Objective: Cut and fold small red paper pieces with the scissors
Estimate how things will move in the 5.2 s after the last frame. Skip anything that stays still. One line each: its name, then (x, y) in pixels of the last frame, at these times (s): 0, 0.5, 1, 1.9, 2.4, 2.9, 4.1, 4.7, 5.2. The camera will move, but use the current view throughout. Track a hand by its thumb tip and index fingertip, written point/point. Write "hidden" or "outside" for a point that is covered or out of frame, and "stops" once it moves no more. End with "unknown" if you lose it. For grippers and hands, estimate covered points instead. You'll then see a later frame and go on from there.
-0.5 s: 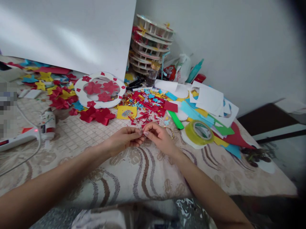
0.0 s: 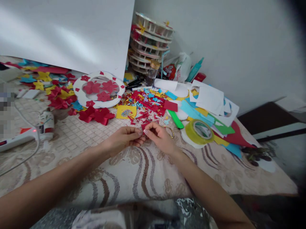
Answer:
right hand: (145, 131)/(146, 133) (145, 131)/(146, 133) (145, 132)/(145, 133) (144, 130)/(146, 134) (153, 123)/(148, 131) (145, 133)/(147, 136) unknown

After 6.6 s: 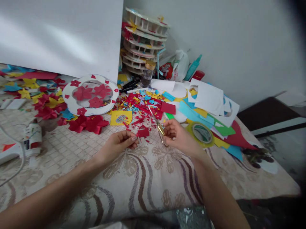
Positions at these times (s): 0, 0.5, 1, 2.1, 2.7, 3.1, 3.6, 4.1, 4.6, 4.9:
gold-handled scissors: (160, 128) (152, 135) (153, 134) (152, 133) (149, 148) (147, 150) (144, 150) stops
small folded red paper piece: (136, 136) (140, 143) (139, 142) (140, 140) (136, 135) stops
left hand: (138, 138)/(136, 141) (144, 146)/(142, 148) (141, 144)/(139, 146) (141, 143)/(138, 146) (136, 137)/(133, 139) stops
right hand: (163, 139)/(163, 128) (140, 141)/(143, 142) (141, 140)/(142, 143) (143, 136)/(143, 141) (144, 155)/(152, 159) (142, 156)/(151, 161) (138, 157)/(149, 162) stops

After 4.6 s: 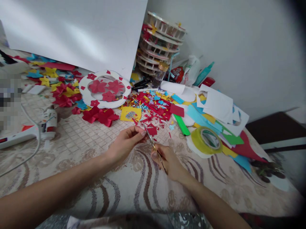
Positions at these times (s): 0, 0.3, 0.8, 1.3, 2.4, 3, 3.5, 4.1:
gold-handled scissors: (154, 146) (154, 146) (155, 148) (157, 150) (162, 142) (166, 147) (163, 151) (162, 152)
small folded red paper piece: (146, 131) (146, 132) (146, 132) (146, 134) (148, 139) (144, 132) (143, 134) (143, 134)
left hand: (147, 132)/(145, 135) (147, 133)/(145, 135) (148, 134)/(145, 136) (147, 137)/(144, 138) (151, 142)/(148, 144) (144, 133)/(142, 133) stops
right hand: (148, 152)/(157, 160) (148, 153)/(157, 161) (150, 154)/(158, 163) (151, 156)/(161, 165) (157, 148)/(149, 144) (165, 152)/(166, 159) (160, 157)/(169, 163) (158, 158)/(170, 163)

